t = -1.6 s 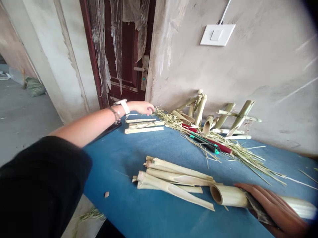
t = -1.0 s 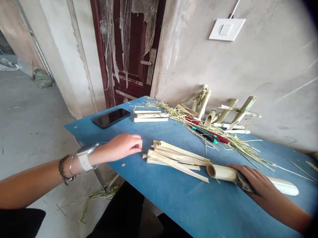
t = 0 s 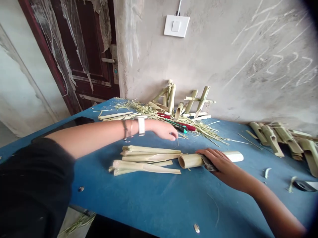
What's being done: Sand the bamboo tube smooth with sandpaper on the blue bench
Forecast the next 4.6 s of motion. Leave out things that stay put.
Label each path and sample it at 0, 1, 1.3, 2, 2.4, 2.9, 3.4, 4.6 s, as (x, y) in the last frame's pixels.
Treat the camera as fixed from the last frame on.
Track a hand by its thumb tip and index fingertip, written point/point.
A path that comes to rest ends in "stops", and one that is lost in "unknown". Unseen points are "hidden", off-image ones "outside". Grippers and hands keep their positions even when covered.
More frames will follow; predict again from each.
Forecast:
thick bamboo tube: (211, 159) (211, 159) (211, 159) (211, 159) (211, 159) (211, 159) (182, 156) (169, 135)
dark sandpaper piece: (209, 163) (209, 164) (209, 164) (209, 164) (209, 163) (209, 164) (176, 161) (211, 132)
bunch of long split bamboo strips: (145, 161) (145, 161) (145, 161) (148, 161) (132, 135) (124, 127) stops
left hand: (173, 139)/(174, 142) (121, 117)/(120, 113) (123, 115)/(125, 115) (139, 169)/(148, 153) (128, 141)/(130, 133) (127, 144)/(131, 131) (161, 174)/(160, 156) (156, 145)/(154, 142)
right hand: (210, 165)/(196, 153) (209, 165)/(197, 153) (208, 166)/(196, 153) (209, 165)/(196, 153) (208, 165)/(196, 153) (208, 165)/(196, 153) (177, 167)/(167, 154) (200, 130)/(196, 124)

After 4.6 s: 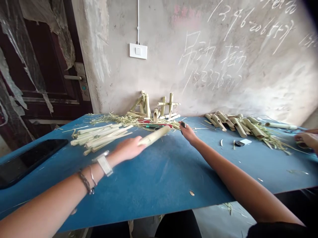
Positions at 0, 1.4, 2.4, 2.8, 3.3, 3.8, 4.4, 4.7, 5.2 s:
thick bamboo tube: (153, 137) (150, 139) (156, 142) (154, 146) (157, 146) (160, 144) (157, 146) (159, 144) (158, 144)
dark sandpaper piece: (183, 124) (171, 147) (174, 126) (168, 134) (161, 145) (151, 152) (172, 137) (159, 146) (164, 140)
left hand: (145, 146)/(142, 145) (142, 151)/(134, 148) (150, 158)/(144, 154) (150, 159)/(144, 157) (147, 159)/(144, 158) (148, 159)/(145, 158) (150, 160)/(144, 157) (151, 160)/(145, 158) (150, 160)/(143, 159)
right hand: (176, 124)/(171, 122) (166, 153)/(163, 154) (173, 128)/(166, 122) (170, 140)/(159, 133) (167, 145)/(151, 140) (162, 152)/(145, 146) (174, 141)/(161, 134) (165, 147)/(151, 143) (166, 148)/(153, 138)

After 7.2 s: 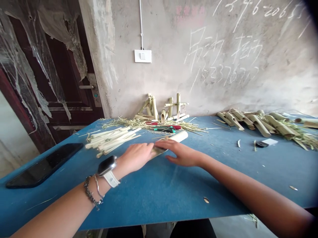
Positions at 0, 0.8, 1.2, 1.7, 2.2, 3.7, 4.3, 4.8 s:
dark sandpaper piece: (160, 149) (170, 141) (176, 138) (177, 138) (172, 141) (157, 151) (170, 141) (173, 137)
left hand: (155, 153)/(151, 151) (157, 156)/(152, 157) (154, 147)/(154, 146) (154, 149)/(150, 156) (155, 161)/(152, 152) (150, 158)/(140, 161) (151, 161)/(140, 160) (151, 163)/(142, 160)
right hand: (169, 156)/(156, 144) (175, 145)/(163, 139) (183, 142)/(169, 135) (184, 143)/(171, 134) (182, 144)/(168, 137) (171, 154)/(153, 148) (179, 144)/(163, 137) (173, 137)/(170, 136)

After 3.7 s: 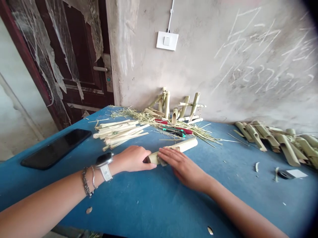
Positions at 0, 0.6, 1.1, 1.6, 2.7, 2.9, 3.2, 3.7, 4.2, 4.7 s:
dark sandpaper piece: (165, 157) (180, 147) (185, 147) (191, 149) (186, 149) (204, 140) (184, 154) (188, 145) (180, 150) (183, 149)
left hand: (156, 164)/(145, 163) (157, 168)/(146, 162) (156, 169)/(147, 163) (156, 169)/(147, 164) (157, 170)/(154, 159) (158, 171)/(154, 159) (157, 168)/(153, 158) (157, 172)/(149, 163) (157, 173)/(151, 162) (159, 174)/(152, 162)
right hand: (179, 164)/(161, 153) (189, 154)/(173, 141) (186, 147)/(181, 145) (189, 146)/(188, 144) (183, 150)/(178, 147) (203, 142)/(197, 140) (182, 152)/(175, 150) (186, 148)/(180, 145) (183, 151)/(174, 146) (189, 153)/(174, 142)

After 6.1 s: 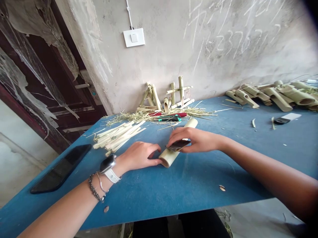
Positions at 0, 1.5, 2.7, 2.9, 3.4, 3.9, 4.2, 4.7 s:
thick bamboo tube: (179, 142) (183, 142) (188, 111) (189, 110) (187, 110) (158, 130) stops
dark sandpaper piece: (179, 143) (171, 143) (194, 104) (195, 102) (206, 77) (145, 68) (140, 73) (142, 69)
left hand: (163, 162)/(158, 155) (154, 149)/(150, 155) (175, 77)/(171, 83) (183, 71)/(182, 76) (206, 78)/(197, 79) (171, 90)/(168, 102) (164, 96)/(163, 104) (164, 95)/(163, 104)
right hand: (178, 148)/(168, 149) (171, 151)/(165, 141) (192, 104)/(180, 102) (192, 101)/(182, 100) (209, 76)/(196, 74) (152, 72)/(128, 66) (150, 74)/(123, 72) (161, 69)/(132, 68)

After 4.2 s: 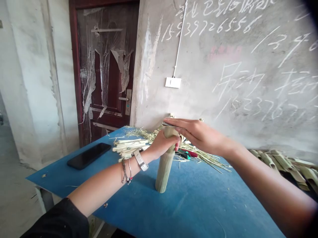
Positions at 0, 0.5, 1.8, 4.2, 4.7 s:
thick bamboo tube: (166, 161) (166, 161) (167, 160) (172, 148) (179, 150)
dark sandpaper piece: (170, 125) (172, 125) (174, 123) (173, 138) (169, 151)
left hand: (180, 139)/(177, 145) (180, 140)/(177, 145) (186, 135)/(184, 144) (174, 164)/(174, 162) (173, 163)/(174, 162)
right hand: (175, 129)/(161, 120) (182, 130)/(167, 121) (178, 128)/(167, 119) (178, 139)/(171, 132) (173, 164)/(160, 157)

